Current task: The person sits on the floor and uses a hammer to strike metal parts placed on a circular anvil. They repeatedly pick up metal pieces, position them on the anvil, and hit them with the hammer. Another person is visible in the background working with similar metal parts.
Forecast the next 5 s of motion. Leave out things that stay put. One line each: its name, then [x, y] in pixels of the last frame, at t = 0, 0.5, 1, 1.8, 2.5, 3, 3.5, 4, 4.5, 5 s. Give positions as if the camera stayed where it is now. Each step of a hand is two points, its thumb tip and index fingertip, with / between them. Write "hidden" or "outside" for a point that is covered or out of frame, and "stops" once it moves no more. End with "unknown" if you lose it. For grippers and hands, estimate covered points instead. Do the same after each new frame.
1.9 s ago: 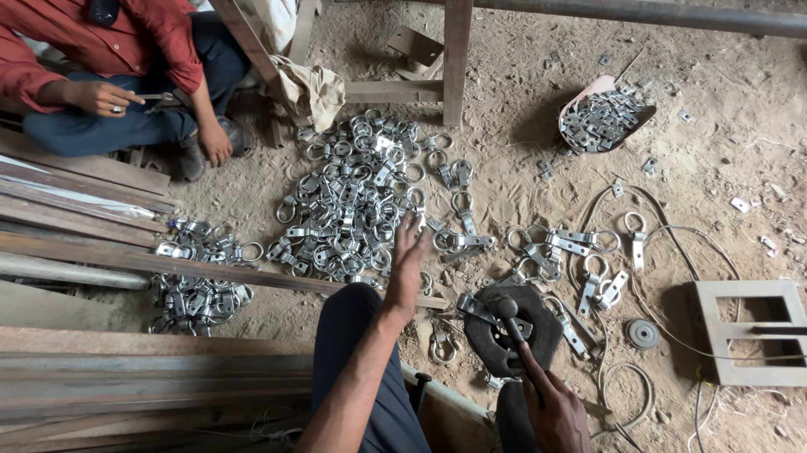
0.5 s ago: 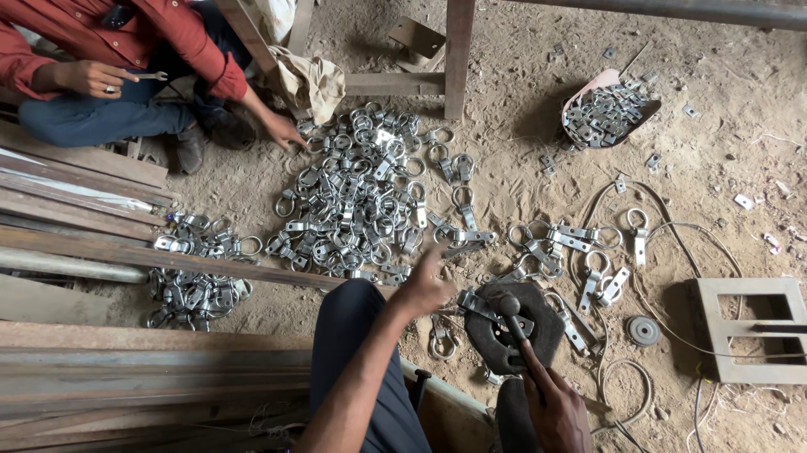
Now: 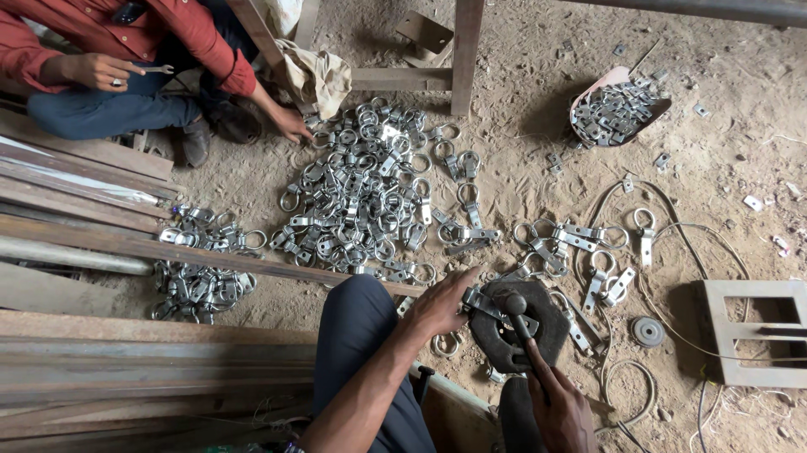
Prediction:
black hammer: [528, 340] [529, 334] [537, 332] [551, 329] [550, 331] [541, 330] [524, 335] [573, 322] [540, 318] [547, 322]
steel bracket with ring: [480, 303] [475, 300] [483, 299] [485, 294] [489, 289] [489, 290] [482, 277] stops
left hand: [461, 318]/[473, 265] [435, 289]/[461, 260] [436, 292]/[455, 263] [440, 288]/[455, 253] [447, 284]/[463, 256] [450, 285]/[464, 264] [444, 272]/[460, 255] [444, 285]/[461, 254] [437, 283]/[453, 262] [443, 282]/[453, 258]
right hand: [527, 375]/[529, 339] [533, 375]/[537, 337] [541, 373]/[541, 341] [547, 377]/[548, 346] [547, 383]/[549, 350] [547, 372]/[546, 336] [543, 379]/[536, 339] [565, 364]/[566, 342] [550, 362]/[550, 327] [554, 372]/[554, 329]

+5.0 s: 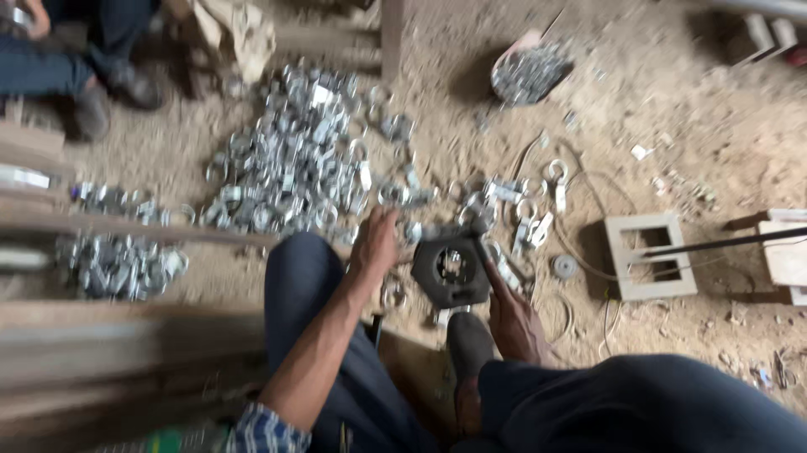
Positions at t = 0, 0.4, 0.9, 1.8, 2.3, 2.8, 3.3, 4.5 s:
black hammer: [484, 258] [502, 255] [494, 256] [507, 281] [491, 320] [485, 307] [480, 304] [468, 269]
steel bracket with ring: [424, 233] [420, 236] [421, 236] [424, 236] [421, 255] [422, 269] [418, 252] [413, 241]
left hand: [387, 236]/[394, 212] [386, 243]/[394, 216] [382, 241]/[393, 210] [385, 239]/[397, 208] [414, 268]/[416, 247] [385, 246]/[396, 247] [383, 232]/[392, 223] [379, 228]/[382, 222]
right hand: [493, 301]/[491, 263] [507, 296]/[510, 264] [497, 297]/[499, 258] [503, 320]/[511, 288] [494, 337]/[499, 305] [489, 339]/[492, 306] [489, 341]/[491, 307] [477, 305]/[475, 267]

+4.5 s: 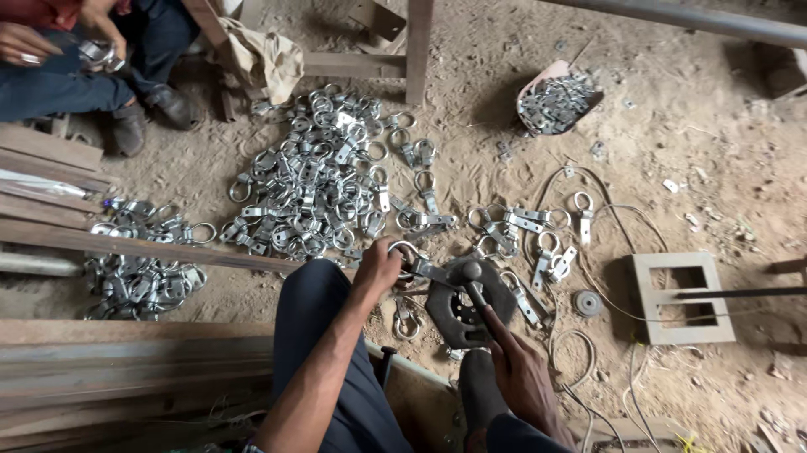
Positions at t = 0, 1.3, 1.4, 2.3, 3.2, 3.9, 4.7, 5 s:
black hammer: [483, 306] [518, 354] [521, 356] [556, 342] [563, 252] [552, 258] [542, 259] [543, 261]
steel bracket with ring: [427, 269] [478, 297] [481, 301] [481, 301] [469, 296] [463, 306] stops
dark steel punch: [385, 367] [385, 367] [385, 367] [459, 367] [502, 272] [492, 273] stops
left hand: [394, 254]/[397, 246] [444, 287]/[418, 256] [426, 287]/[415, 286] [449, 388]/[445, 334] [457, 320]/[441, 269] [500, 314]/[485, 277] [505, 310]/[493, 288] [504, 308]/[497, 285]
right hand: [492, 343]/[490, 304] [522, 393]/[533, 360] [523, 392]/[534, 360] [532, 388]/[545, 364] [534, 287]/[548, 277] [524, 286]/[537, 277] [518, 290]/[529, 282] [522, 290]/[529, 279]

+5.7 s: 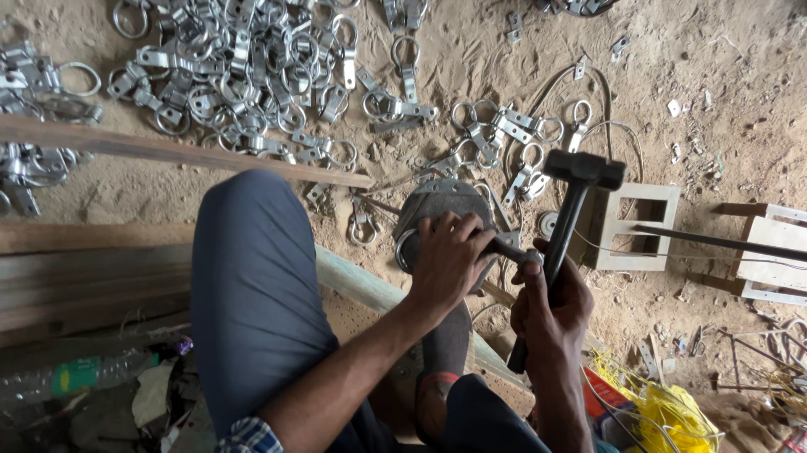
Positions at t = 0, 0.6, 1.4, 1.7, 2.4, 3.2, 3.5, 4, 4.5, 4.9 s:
black hammer: [564, 229] [571, 230] [573, 253] [571, 253] [563, 250] [547, 316] [533, 288] [632, 298] [791, 345] [598, 259]
dark steel punch: [511, 250] [520, 256] [514, 266] [515, 266] [512, 266] [499, 255] [504, 250] [513, 248] [521, 261] [523, 271]
left hand: [496, 260]/[489, 232] [494, 256]/[495, 228] [501, 273]/[503, 247] [501, 272]/[504, 246] [510, 275]/[520, 252] [497, 265]/[515, 243] [509, 261]/[519, 240] [523, 261]/[526, 238] [530, 267]/[527, 244] [527, 276]/[531, 253]
right hand: [530, 263]/[533, 247] [541, 269]/[539, 258] [541, 282]/[545, 257] [541, 286]/[538, 267] [526, 279]/[535, 267] [547, 344]/[540, 333] [518, 315]/[535, 304] [644, 328]/[603, 303] [738, 372]/[709, 351] [566, 267]/[566, 260]

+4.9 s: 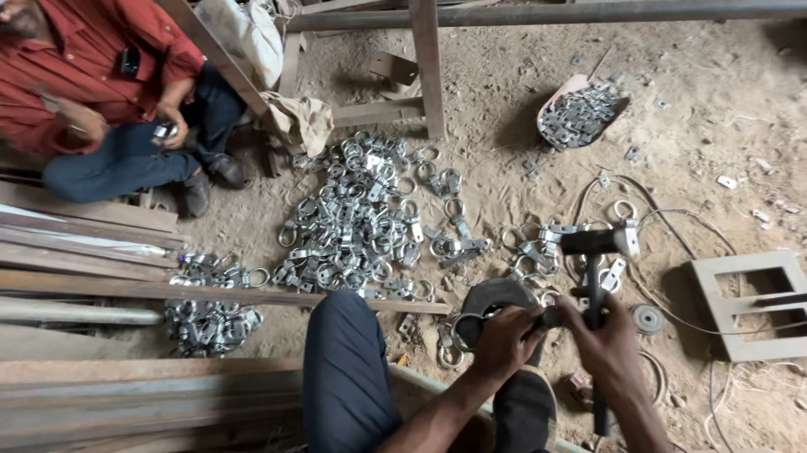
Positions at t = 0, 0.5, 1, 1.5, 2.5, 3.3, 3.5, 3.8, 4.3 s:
black hammer: [594, 296] [581, 306] [555, 307] [556, 300] [537, 305] stops
dark steel punch: [540, 322] [539, 326] [536, 326] [455, 299] [521, 312] [528, 312] stops
left hand: [548, 328]/[543, 307] [548, 330]/[546, 309] [546, 333]/[543, 310] [482, 301]/[473, 276] [524, 326]/[515, 304] stops
right hand: [563, 305]/[576, 307] [558, 309]/[567, 326] [561, 304]/[553, 321] [558, 304]/[550, 319] [549, 298]/[547, 333] stops

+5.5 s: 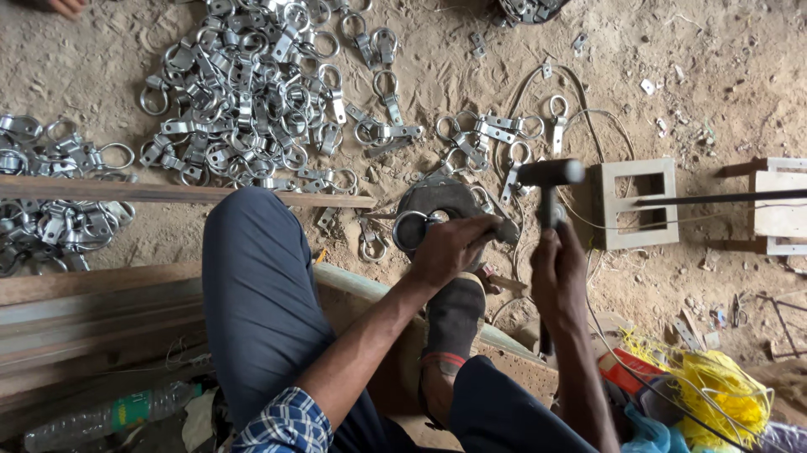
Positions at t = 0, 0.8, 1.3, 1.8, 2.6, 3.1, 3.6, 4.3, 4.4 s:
black hammer: [549, 218] [541, 270] [712, 299] [538, 301] [528, 303] [506, 232] [513, 232] stops
steel bracket with ring: [434, 225] [436, 230] [433, 225] [427, 227] [441, 226] [426, 231] [450, 232] stops
dark steel punch: [492, 232] [484, 237] [486, 232] [473, 231] [350, 212] [346, 203] [425, 222] [467, 237] [466, 239]
left hand: [494, 239]/[497, 219] [492, 241]/[496, 219] [493, 236]/[495, 215] [480, 235]/[483, 218] [375, 225]/[367, 227] [377, 216]/[357, 217] [443, 232]/[445, 228] [482, 244]/[481, 227] [481, 246]/[481, 229]
right hand: [553, 234]/[535, 242] [546, 289]/[532, 289] [619, 309]/[611, 328] [542, 331]/[524, 323] [516, 318]/[507, 322] [481, 234]/[491, 236] [498, 235]/[491, 241] stops

